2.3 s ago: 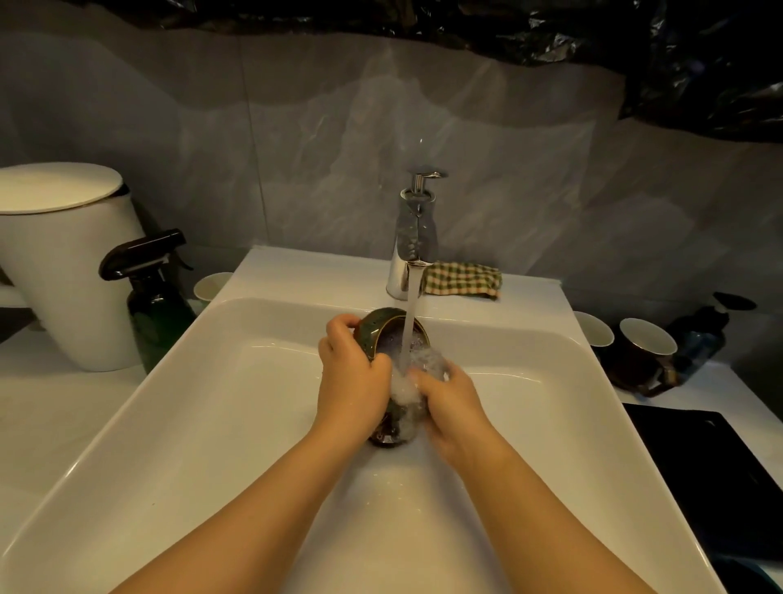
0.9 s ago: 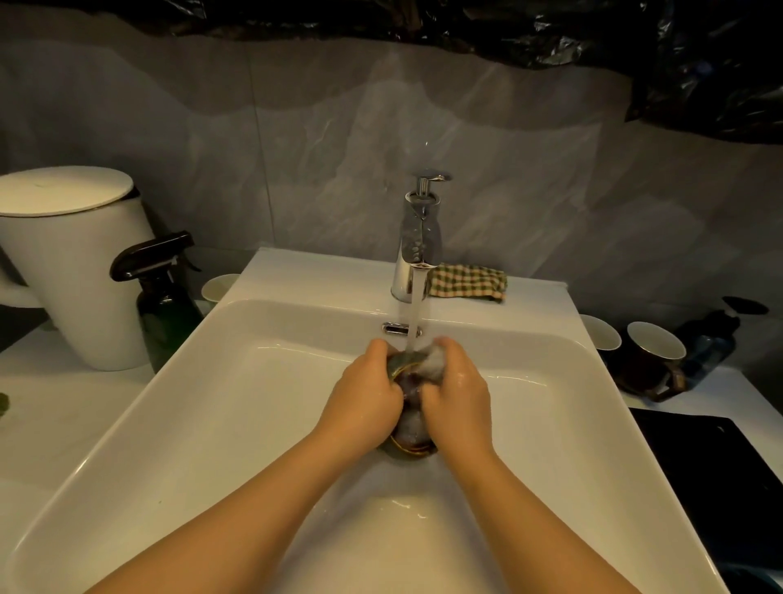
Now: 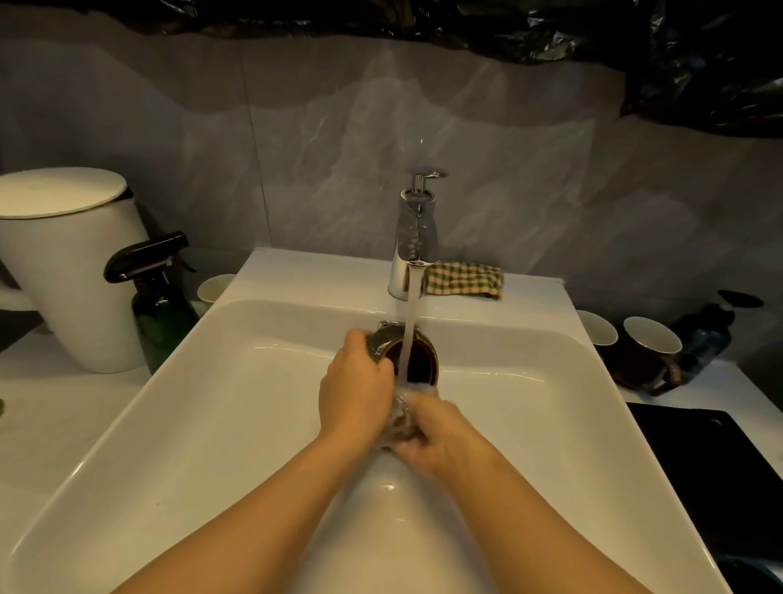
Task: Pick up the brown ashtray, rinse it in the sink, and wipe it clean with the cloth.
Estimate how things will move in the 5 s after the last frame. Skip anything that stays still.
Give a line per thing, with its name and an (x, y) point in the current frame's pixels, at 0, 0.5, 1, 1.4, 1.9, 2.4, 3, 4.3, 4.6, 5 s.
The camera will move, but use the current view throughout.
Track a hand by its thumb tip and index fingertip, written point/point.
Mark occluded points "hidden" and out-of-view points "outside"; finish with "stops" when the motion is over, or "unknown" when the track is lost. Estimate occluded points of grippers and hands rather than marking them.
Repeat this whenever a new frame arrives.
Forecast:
brown ceramic ashtray with green rim: (404, 361) (412, 409) (415, 437) (398, 357) (408, 366) (413, 412) (406, 433) (400, 369) (389, 380) (389, 385)
grey dotted cloth: (407, 410) (424, 363) (416, 377) (407, 399) (429, 379) (428, 373) (411, 378) (430, 376) (422, 346) (402, 379)
left hand: (377, 350)/(374, 334) (401, 363)/(402, 352) (410, 388)/(408, 376) (368, 351)/(362, 329) (390, 356)/(385, 335) (401, 375)/(403, 369) (403, 380)/(407, 360) (397, 329)/(443, 369) (385, 335)/(430, 364) (389, 335)/(425, 363)
right hand: (387, 401)/(386, 389) (419, 365)/(410, 332) (415, 380)/(400, 361) (385, 403)/(386, 398) (431, 374)/(428, 360) (426, 378)/(422, 344) (410, 380)/(392, 347) (426, 358)/(448, 351) (408, 355)/(424, 307) (408, 373)/(402, 350)

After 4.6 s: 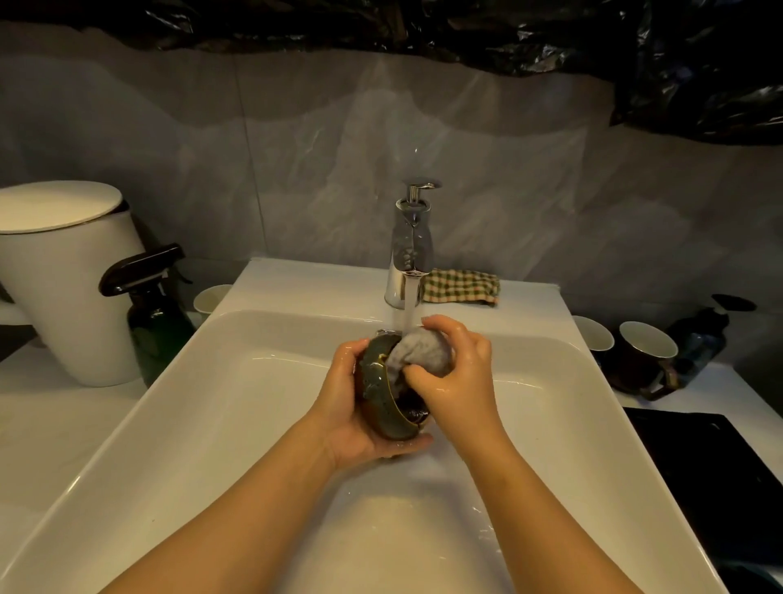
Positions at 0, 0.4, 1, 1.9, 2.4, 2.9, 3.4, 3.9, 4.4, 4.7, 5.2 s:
brown ceramic ashtray with green rim: (387, 389) (386, 394) (388, 396) (395, 398) (395, 403) (391, 409) (399, 436) (399, 378) (398, 381) (397, 391) (399, 388)
grey dotted cloth: (418, 355) (400, 388) (400, 375) (454, 357) (420, 367) (414, 385) (397, 375) (407, 414) (419, 405) (418, 397) (417, 397)
left hand: (382, 345)/(428, 373) (386, 344)/(422, 372) (390, 348)/(428, 376) (389, 377)/(404, 378) (387, 392)/(396, 370) (391, 394)/(398, 369) (402, 398)/(406, 370) (391, 384)/(396, 352) (398, 377)/(386, 343) (381, 369)/(386, 347) (382, 373)/(397, 348)
right hand: (405, 364)/(421, 317) (405, 382)/(399, 359) (399, 369)/(387, 359) (485, 316)/(490, 317) (416, 371)/(418, 345) (415, 365)/(391, 345) (405, 378)/(387, 338) (425, 391)/(414, 376) (431, 384)/(418, 378) (429, 386)/(417, 367) (436, 385)/(426, 359)

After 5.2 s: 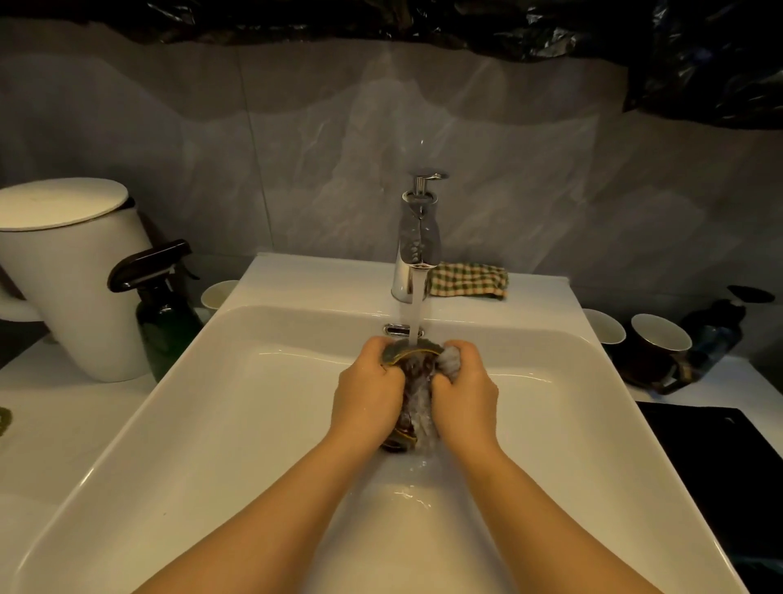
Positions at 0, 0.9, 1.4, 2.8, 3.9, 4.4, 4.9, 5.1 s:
brown ceramic ashtray with green rim: (407, 382) (402, 364) (445, 360) (412, 400) (412, 393) (402, 407) (396, 370) (410, 389)
grey dotted cloth: (426, 392) (414, 400) (460, 403) (436, 383) (441, 388) (415, 358) (432, 414) (435, 414)
left hand: (390, 368)/(405, 342) (374, 386)/(376, 370) (453, 428)/(430, 406) (411, 335)/(441, 362) (413, 329)/(437, 355) (411, 345)/(431, 368) (363, 336)/(387, 345) (413, 335)/(425, 364)
right hand: (445, 379)/(434, 353) (432, 377)/(432, 369) (465, 369)/(469, 362) (430, 335)/(424, 338) (428, 340)/(410, 340) (411, 330)/(390, 335) (427, 330)/(393, 345) (412, 334)/(420, 340)

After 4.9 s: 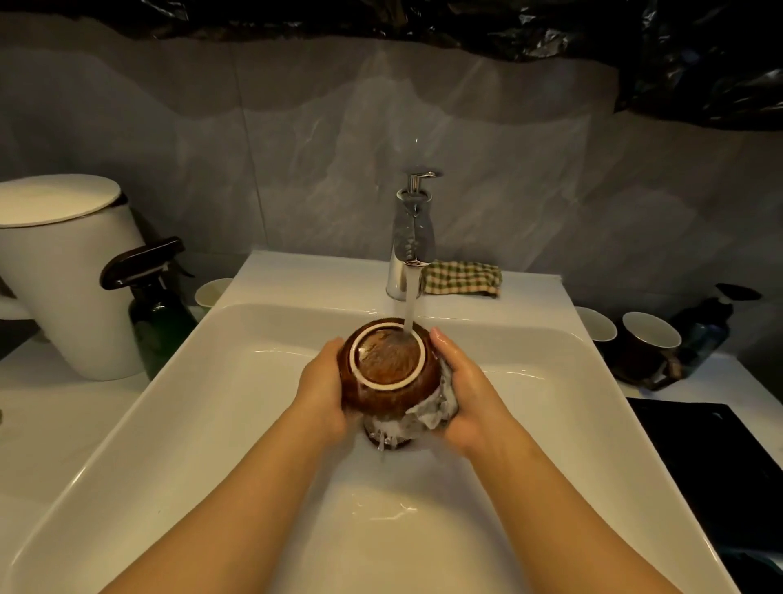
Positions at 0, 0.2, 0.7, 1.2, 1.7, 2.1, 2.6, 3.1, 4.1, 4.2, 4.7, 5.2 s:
brown ceramic ashtray with green rim: (390, 367) (405, 386) (391, 385) (389, 382) (383, 382) (381, 377) (399, 389) (410, 393) (415, 359) (417, 353) (366, 370) (399, 406)
grey dotted cloth: (426, 410) (429, 411) (404, 371) (394, 378) (386, 365) (410, 374) (435, 384) (457, 393) (455, 305) (448, 267) (441, 271) (461, 431)
chrome faucet lever: (418, 165) (418, 165) (418, 165) (418, 165) (418, 165) (418, 165) (418, 165) (418, 165) (418, 165) (418, 165) (421, 187) (422, 188)
left hand: (357, 334)/(381, 342) (407, 333)/(419, 361) (390, 333)/(424, 356) (380, 330)/(415, 356) (376, 326)/(413, 350) (389, 335)/(421, 367) (390, 344)/(432, 362) (406, 386)/(415, 366) (407, 386)/(430, 321) (407, 383)/(428, 321) (370, 358)/(364, 319) (387, 424)/(425, 360)
right hand: (421, 328)/(387, 342) (406, 331)/(414, 337) (398, 335)/(393, 347) (373, 370)/(360, 366) (367, 361)/(350, 366) (358, 375)/(371, 366) (406, 321)/(409, 376) (493, 328)/(464, 358) (444, 295)/(440, 255) (440, 258)/(446, 191) (435, 253)/(433, 200) (450, 392)/(460, 405)

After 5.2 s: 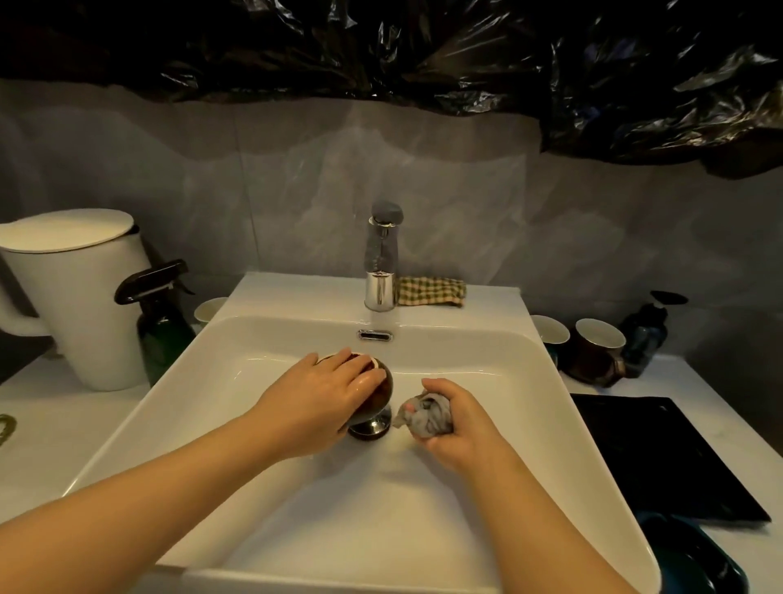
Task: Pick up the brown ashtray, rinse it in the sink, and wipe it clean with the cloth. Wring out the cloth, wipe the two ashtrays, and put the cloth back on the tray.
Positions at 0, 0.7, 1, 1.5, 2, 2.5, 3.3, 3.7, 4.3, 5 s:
brown ceramic ashtray with green rim: (367, 389) (361, 404) (433, 402) (701, 447) outside outside outside stops
grey dotted cloth: (425, 415) (432, 438) (483, 443) (758, 503) outside outside (576, 443) (523, 445) (493, 426) (497, 433)
left hand: (361, 410)/(392, 355) (356, 399)/(355, 379) (425, 393)/(418, 378) (666, 418)/(646, 414) outside/(744, 528) (731, 549)/(696, 520) (597, 475)/(584, 441) (553, 503)/(570, 472) (526, 480)/(529, 460) (465, 429)/(456, 432)
right hand: (415, 383)/(423, 393) (417, 406)/(435, 413) (463, 380)/(462, 412) (722, 434)/(701, 443) outside outside (616, 435)/(573, 392) (510, 470)/(492, 383) (518, 477)/(490, 400) (504, 437)/(487, 433)

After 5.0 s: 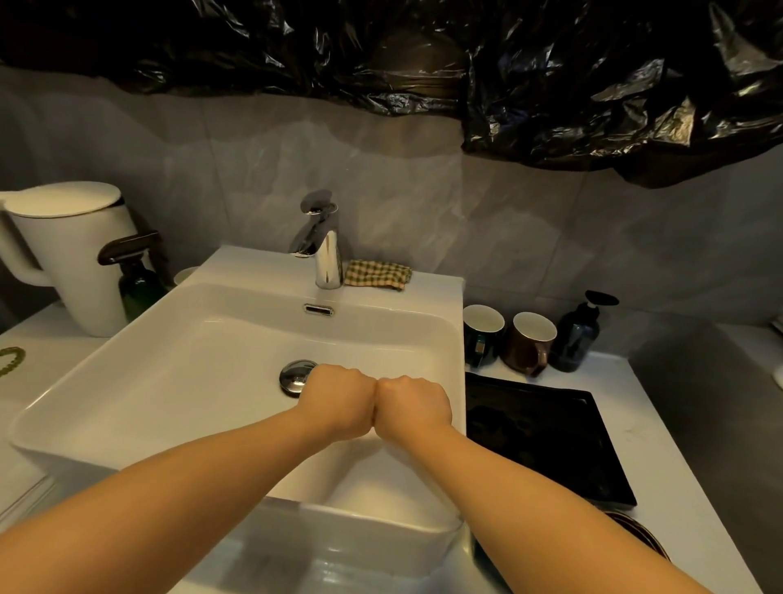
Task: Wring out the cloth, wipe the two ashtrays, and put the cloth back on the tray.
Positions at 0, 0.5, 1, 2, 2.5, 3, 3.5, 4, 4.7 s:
grey dotted cloth: (378, 397) (382, 402) (402, 412) (457, 439) (526, 527) (583, 537) (626, 531) (585, 532) (574, 490)
left hand: (360, 393)/(358, 396) (382, 447)/(377, 423) (369, 387)/(368, 388) (446, 404)/(461, 418) (494, 461)/(517, 484) (542, 511)/(542, 529) (619, 548)/(597, 456) (576, 480)/(570, 469) (522, 422)/(536, 425)
right hand: (392, 403)/(384, 400) (402, 431)/(389, 384) (392, 403)/(386, 406) (450, 450)/(469, 447) (532, 566)/(528, 524) (603, 499)/(593, 498) (613, 488)/(598, 452) (605, 466)/(605, 433) (673, 443)/(644, 431)

